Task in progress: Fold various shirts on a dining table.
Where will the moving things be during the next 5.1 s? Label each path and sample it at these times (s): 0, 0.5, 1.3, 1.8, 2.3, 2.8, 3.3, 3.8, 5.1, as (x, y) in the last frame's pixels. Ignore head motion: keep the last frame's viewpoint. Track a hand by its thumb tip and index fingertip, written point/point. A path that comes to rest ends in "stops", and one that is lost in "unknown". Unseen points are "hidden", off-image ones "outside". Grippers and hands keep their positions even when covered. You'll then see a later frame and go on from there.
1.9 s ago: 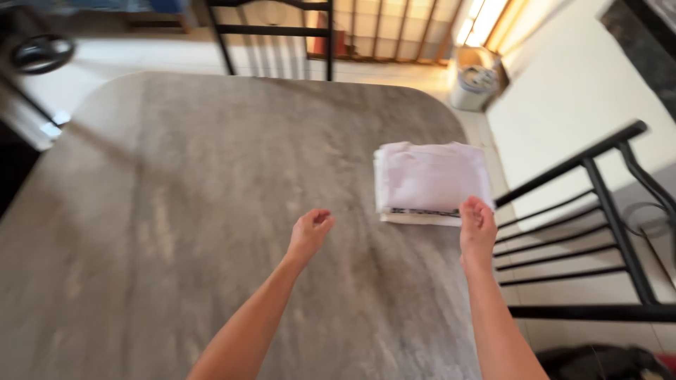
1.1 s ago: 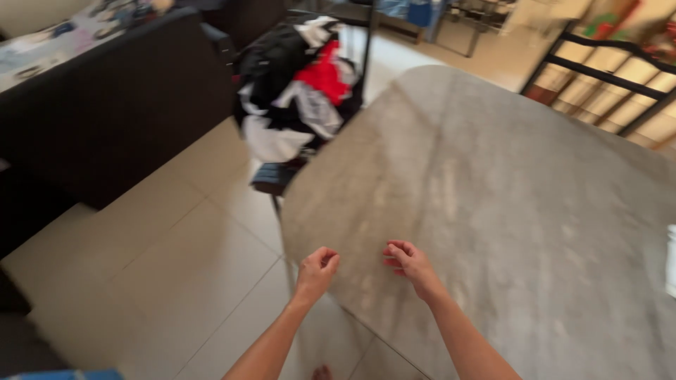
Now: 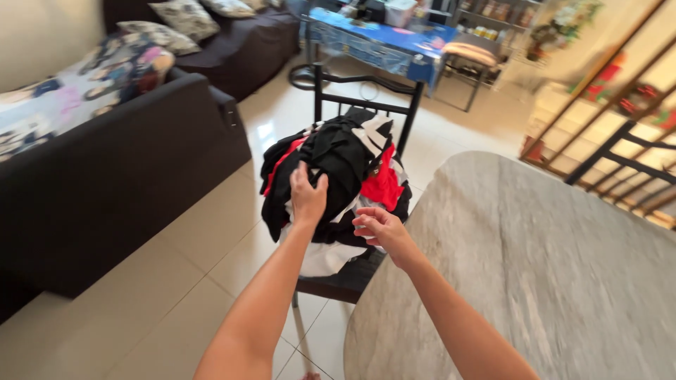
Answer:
black sweatshirt with white print and striped sleeves: (338, 158) (340, 155) (585, 270) outside outside outside outside outside outside
left hand: (323, 174)/(303, 159) (336, 151)/(336, 146) (410, 248)/(416, 211) (586, 365)/(595, 368) (489, 314)/(484, 289) outside (520, 329)/(510, 307) (599, 184)/(617, 181) (414, 264)/(413, 291)
right hand: (364, 218)/(359, 215) (346, 204)/(367, 178) outside outside outside outside outside outside outside

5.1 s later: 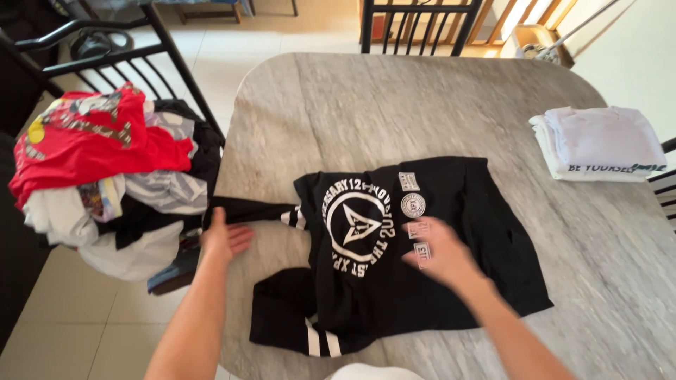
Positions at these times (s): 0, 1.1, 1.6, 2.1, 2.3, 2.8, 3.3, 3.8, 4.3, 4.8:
black sweatshirt with white print and striped sleeves: (412, 245) (418, 252) (402, 263) (398, 172) (398, 176) (397, 185) (404, 184) (402, 199) (392, 206) (415, 136)
left hand: (223, 205)/(245, 226) (334, 196)/(327, 198) (312, 197)/(308, 193) (295, 181)/(280, 176) (310, 208)/(303, 218) (302, 224)/(304, 230) (290, 218)/(291, 215) (305, 227)/(310, 229) (241, 178)/(256, 181) (274, 84)/(284, 80)
right hand: (409, 258)/(408, 227) (463, 232)/(475, 215) (472, 203)/(479, 200) (495, 195)/(516, 187) (494, 211)/(508, 210) (489, 220)/(504, 220) (570, 220)/(577, 211) (510, 273)/(528, 277) (613, 210)/(610, 205) (590, 98)/(605, 91)

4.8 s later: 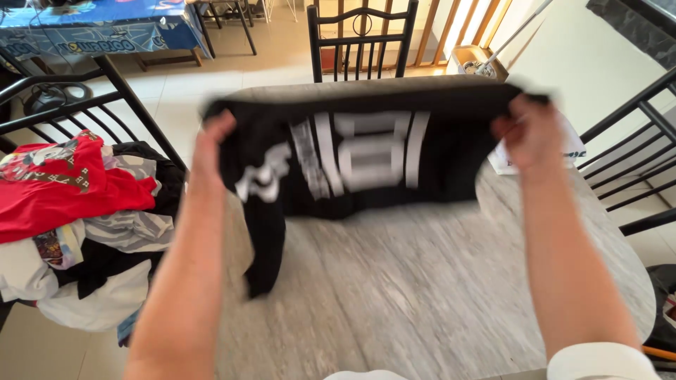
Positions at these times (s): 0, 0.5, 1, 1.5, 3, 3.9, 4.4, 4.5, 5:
black sweatshirt with white print and striped sleeves: (364, 150) (368, 177) (374, 192) (369, 201) (365, 236) (377, 250) stops
left hand: (232, 117)/(242, 112) (250, 216)/(271, 217) (273, 302)/(278, 291) (263, 266)/(250, 263) (247, 95)/(230, 67) (340, 202)/(330, 182) (292, 236)/(276, 217) (335, 249)/(324, 225) (318, 278)/(301, 251)
right hand: (515, 102)/(526, 95) (501, 210)/(517, 198) (427, 263)/(428, 239) (437, 266)/(446, 245) (386, 252)/(391, 229) (401, 191)/(405, 173) (429, 219)/(438, 198) (412, 227)/(422, 205) (418, 265)/(433, 235)

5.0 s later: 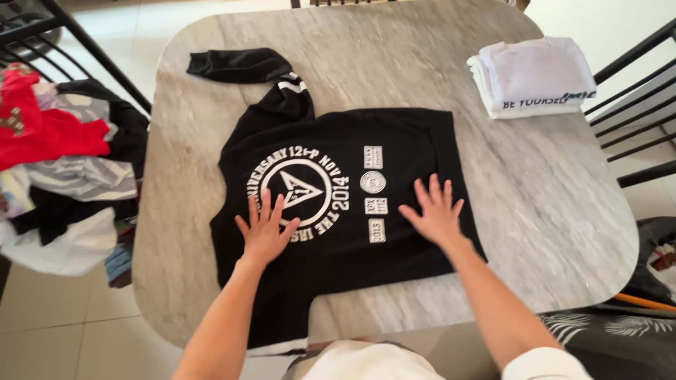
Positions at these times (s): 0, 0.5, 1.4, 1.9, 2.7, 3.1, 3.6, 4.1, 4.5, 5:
black sweatshirt with white print and striped sleeves: (346, 201) (349, 203) (347, 185) (358, 178) (340, 189) (324, 195) (341, 184) (346, 183) stops
left hand: (297, 223)/(280, 196) (270, 355)/(266, 326) (243, 192)/(244, 188) (334, 221)/(330, 199) (246, 279)/(224, 283) (264, 233)/(278, 230) (304, 248)/(303, 256) (285, 183)/(279, 185) (324, 210)/(329, 198) (297, 214)/(276, 187)
right hand: (401, 210)/(418, 180) (464, 279)/(463, 266) (466, 182)/(467, 179) (388, 215)/(387, 197) (286, 306)/(300, 292) (295, 273)/(289, 271) (441, 214)/(451, 192) (459, 196)/(473, 193) (426, 200)/(435, 184) (410, 219)/(426, 193)

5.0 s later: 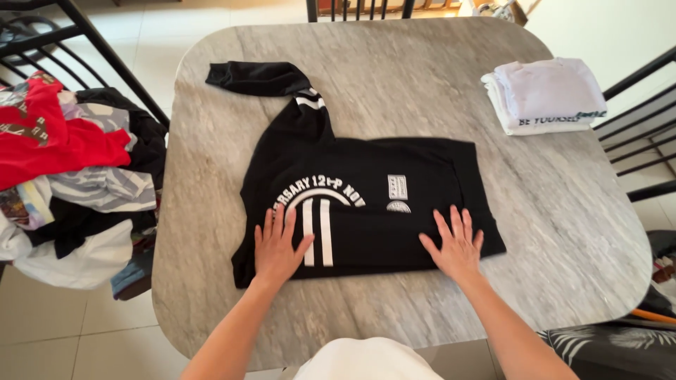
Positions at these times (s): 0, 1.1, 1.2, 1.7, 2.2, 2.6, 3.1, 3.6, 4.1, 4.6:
black sweatshirt with white print and striped sleeves: (364, 207) (350, 225) (351, 225) (353, 230) (352, 226) (360, 221) (357, 226) (365, 241) (352, 244) (355, 239)
left hand: (311, 236)/(290, 209) (251, 262)/(247, 255) (254, 266)/(249, 256) (241, 278)/(238, 269) (300, 260)/(290, 239) (264, 156)/(256, 147) (270, 151)/(266, 145) (247, 223)/(246, 211) (261, 230)/(243, 216) (266, 242)/(247, 220)
right hand: (422, 238)/(437, 212) (317, 228)/(330, 222) (319, 226)/(331, 220) (325, 217)/(327, 211) (331, 249)/(325, 226) (455, 169)/(455, 153) (456, 170)/(459, 164) (491, 207)/(485, 205) (420, 208)/(423, 196) (277, 196)/(297, 165)

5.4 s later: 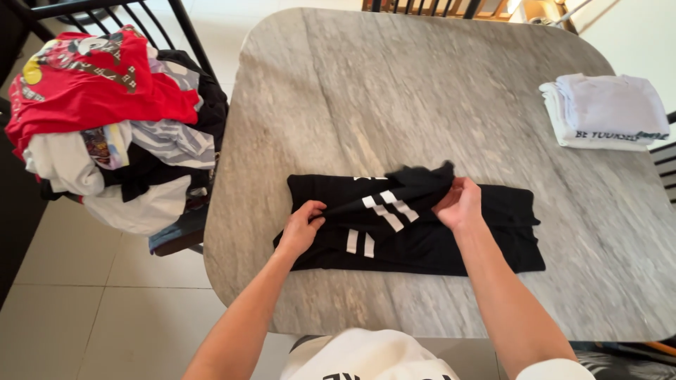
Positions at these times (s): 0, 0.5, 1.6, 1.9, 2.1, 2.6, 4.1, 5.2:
black sweatshirt with white print and striped sleeves: (407, 227) (413, 229) (425, 231) (410, 234) (416, 234) (416, 227) (408, 232) (403, 209)
left hand: (323, 219)/(322, 207) (357, 226)/(351, 211) (359, 225)/(360, 212) (355, 224)/(349, 221) (352, 214)/(353, 217) (354, 208)/(338, 194) (303, 188)/(295, 196) (302, 151)/(305, 141)
right hand: (456, 176)/(450, 176) (409, 203)/(431, 178) (612, 206)/(601, 192) (532, 225)/(534, 224) (554, 218)/(565, 217) (540, 216)/(562, 206) (490, 211)/(504, 194) (520, 200)/(526, 200)

